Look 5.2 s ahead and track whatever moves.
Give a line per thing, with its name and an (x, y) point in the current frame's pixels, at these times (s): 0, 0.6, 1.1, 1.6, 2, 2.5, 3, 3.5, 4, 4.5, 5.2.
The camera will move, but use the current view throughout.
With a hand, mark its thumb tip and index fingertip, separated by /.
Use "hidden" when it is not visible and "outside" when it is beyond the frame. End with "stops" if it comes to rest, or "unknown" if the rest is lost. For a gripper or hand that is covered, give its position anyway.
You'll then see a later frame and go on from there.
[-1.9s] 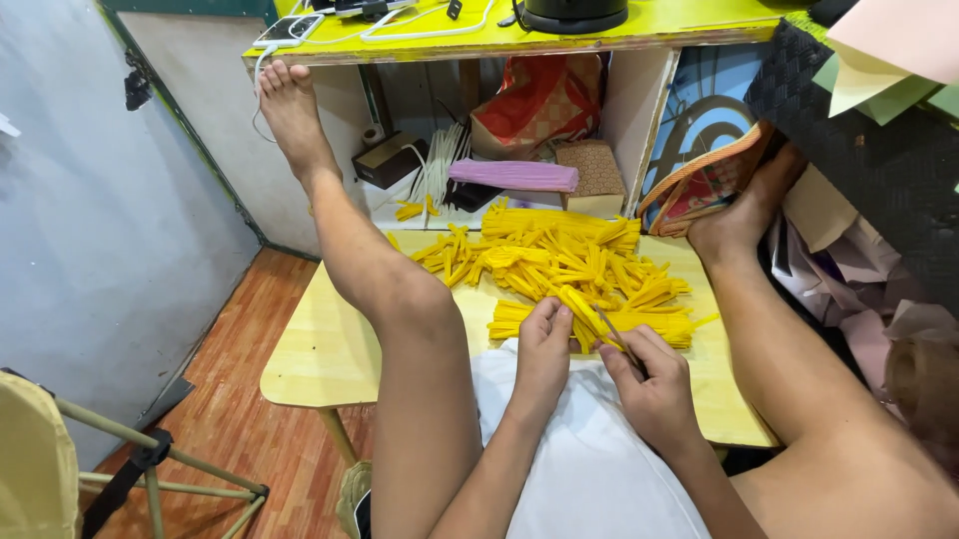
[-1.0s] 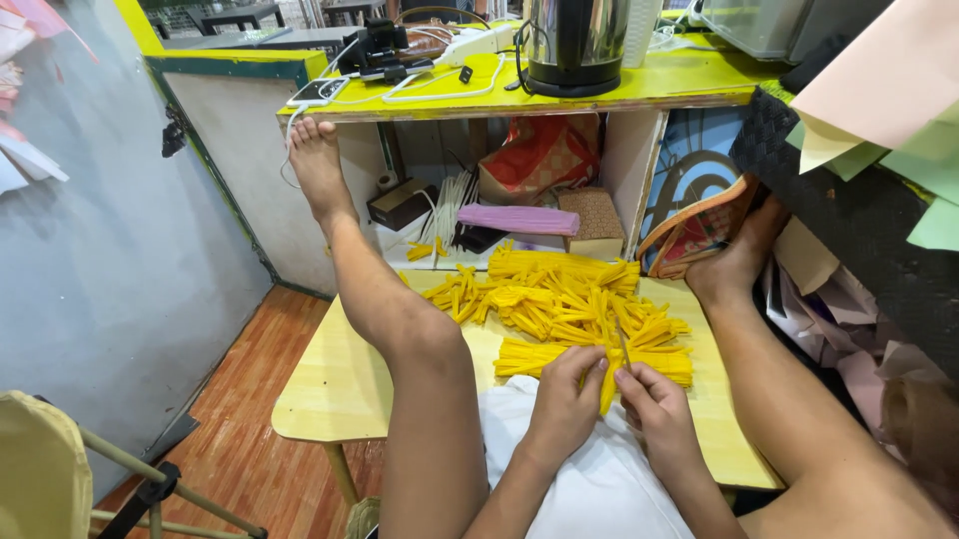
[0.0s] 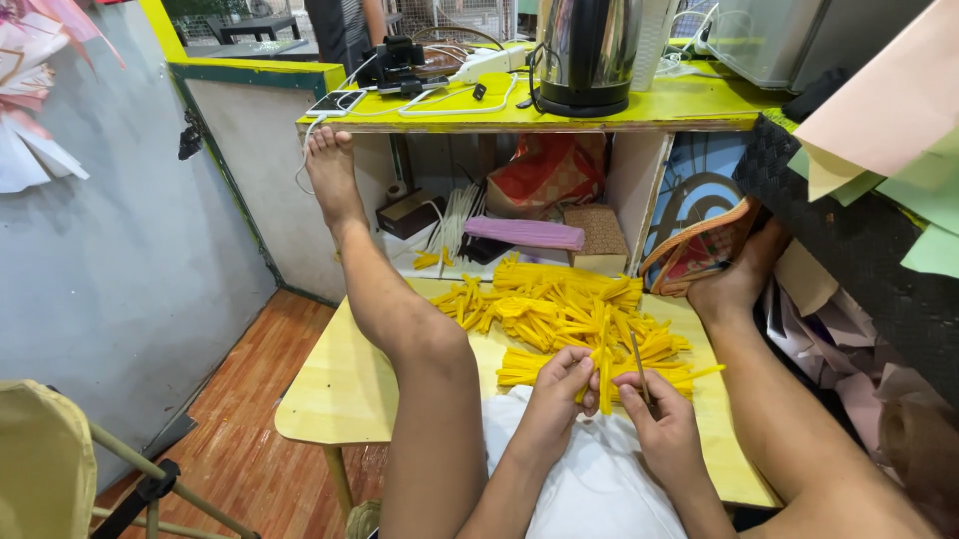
thin wooden stick with dark green end: (641, 371) (657, 369) (647, 385) (647, 387) (702, 399) (729, 412) (720, 410) hidden hidden hidden (650, 393)
folded yellow pipe cleaner bundle: (604, 382) (614, 397) (618, 411) hidden hidden hidden hidden hidden hidden hidden hidden
yellow pipe cleaner: hidden hidden hidden hidden (510, 361) (632, 420) (636, 425) (645, 399) (649, 377) (635, 400) (613, 401)
left hand: (594, 360)/(595, 364) (622, 382)/(617, 389) (630, 398)/(646, 398) (528, 338)/(549, 349) (529, 343)/(546, 340) (608, 402)/(603, 406) (611, 423)/(616, 431) (602, 376)/(615, 383) (592, 386)/(591, 396) (593, 389)/(596, 399) (589, 408)/(592, 413)
right hand: (624, 387)/(616, 387) (634, 381)/(631, 375) (629, 386)/(628, 374) (626, 378)/(624, 372) (656, 369)/(651, 362) (662, 380)/(667, 376) (659, 393)/(664, 371) (693, 381)/(697, 387) (701, 374)/(709, 365) (602, 399)/(596, 379) (613, 403)/(626, 419)

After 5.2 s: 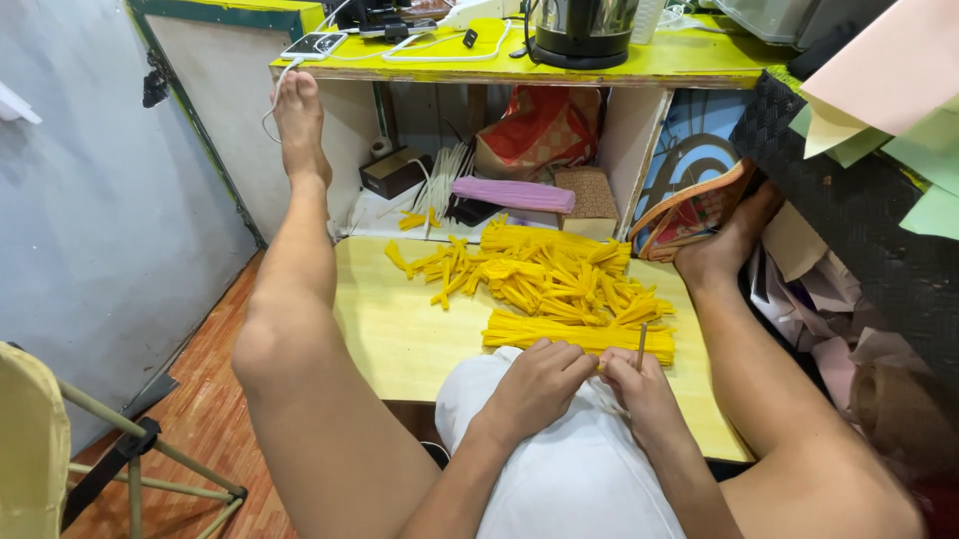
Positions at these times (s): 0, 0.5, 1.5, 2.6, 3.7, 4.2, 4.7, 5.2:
thin wooden stick with dark green end: (640, 356) (606, 379) (624, 392) hidden hidden hidden hidden hidden
yellow pipe cleaner: (602, 364) (602, 367) (617, 362) (602, 359) (588, 370) (552, 360) (583, 363) (603, 351)
left hand: (578, 371)/(582, 375) (585, 367)/(581, 365) (585, 361)/(582, 364) (577, 349)/(577, 346) (607, 377)/(615, 369) (586, 352)/(588, 321) (576, 330)/(556, 356) (601, 356)/(605, 346)
right hand: (603, 366)/(615, 382) (600, 370)/(600, 371) (597, 362)/(596, 362) (636, 353)/(634, 347) (779, 169)/(762, 154) (768, 167)/(748, 153) (774, 165)/(752, 149) (734, 175)/(757, 155)

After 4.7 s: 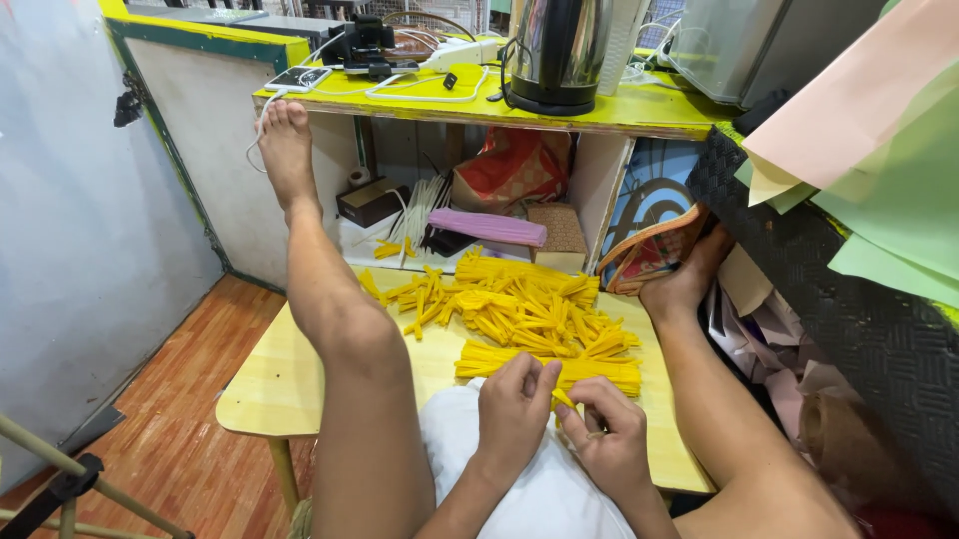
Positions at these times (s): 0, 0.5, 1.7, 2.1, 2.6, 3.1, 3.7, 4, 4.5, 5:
thin wooden stick with dark green end: hidden hidden (618, 383) (536, 376) (514, 358) (508, 404) stops
yellow pipe cleaner: (562, 397) (581, 385) (593, 405) (556, 369) (540, 376) (573, 407) (585, 399) (573, 401) (565, 379) (561, 378)
left hand: (555, 364)/(535, 390) (580, 390)/(584, 380) (582, 391)/(570, 397) (552, 372)/(552, 369) (514, 344)/(514, 360) (563, 420)/(552, 418) (566, 390)/(559, 391) (570, 409)/(570, 405) (555, 371)/(550, 379) (553, 380)/(550, 380)
right hand: (734, 212)/(713, 196) (699, 219)/(718, 201) (655, 359)/(636, 364) (563, 383)/(558, 383) (596, 380)/(591, 388) (629, 399)/(630, 409) (729, 213)/(718, 195) stops

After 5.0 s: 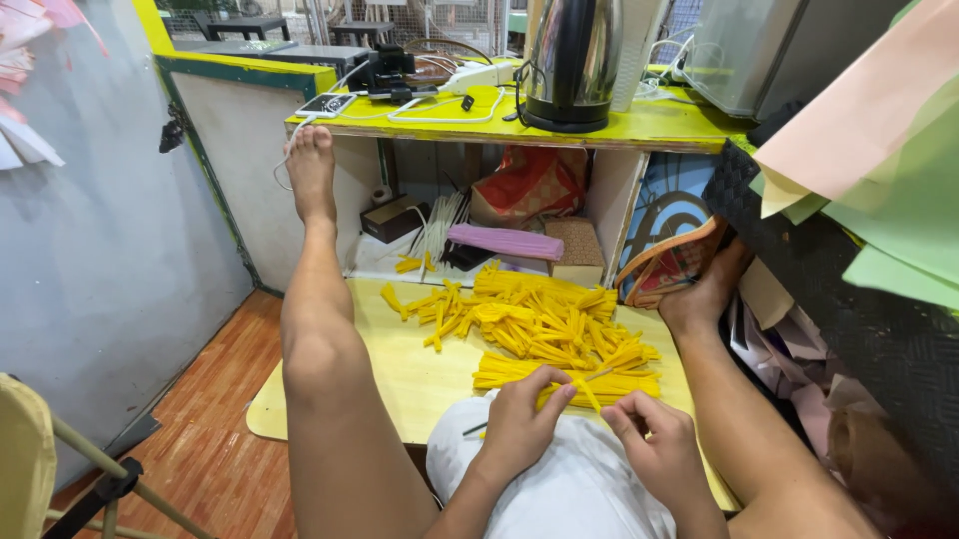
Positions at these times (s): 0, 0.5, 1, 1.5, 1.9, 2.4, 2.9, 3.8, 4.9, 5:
thin wooden stick with dark green end: (524, 413) (582, 462) (596, 445) (585, 443) (581, 440) (582, 439) (552, 398) (569, 399) stops
yellow pipe cleaner: (584, 389) (632, 471) (653, 454) (639, 449) (635, 450) (635, 450) (608, 372) (616, 402) (615, 403) (617, 394)
left hand: (576, 390)/(573, 391) (623, 479)/(619, 475) (644, 458)/(639, 458) (629, 452)/(628, 451) (628, 454)/(628, 454) (626, 453)/(626, 455) (591, 370)/(594, 359) (606, 399)/(605, 407) (603, 405)/(598, 407) (604, 398)/(602, 395)
right hand: (751, 221)/(738, 206) (714, 232)/(738, 208) (649, 263)/(740, 234) (652, 259)/(734, 222) (743, 225)/(722, 211) (748, 230)/(735, 216) (746, 222)/(735, 219) (747, 220)/(736, 222) (754, 229)/(734, 212) (753, 229)/(734, 213)

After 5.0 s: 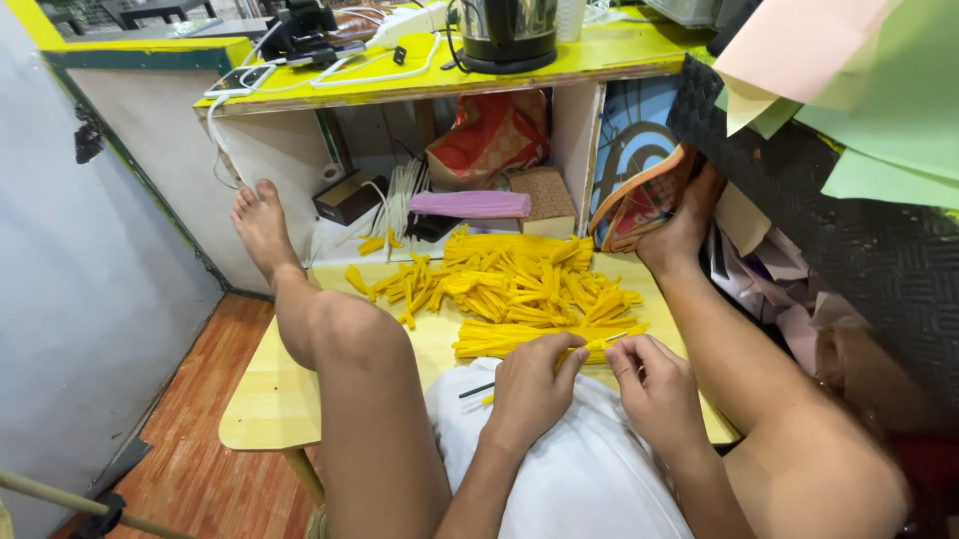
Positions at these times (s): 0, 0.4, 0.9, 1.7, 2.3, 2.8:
thin wooden stick with dark green end: (545, 365) (574, 365) (551, 372) (612, 381) (582, 334) (555, 335)
yellow pipe cleaner: (596, 347) (622, 363) (596, 357) (641, 378) (588, 288) (521, 296)
left hand: (583, 354)/(582, 350) (608, 370)/(606, 368) (589, 361)/(576, 358) (624, 377)/(613, 408) (576, 297)/(587, 298) (513, 286)/(530, 292)
right hand: (720, 148)/(699, 134) (721, 147)/(702, 130) (654, 163)/(707, 139) (654, 166)/(712, 139) (642, 179)/(701, 140) (687, 140)/(686, 140)

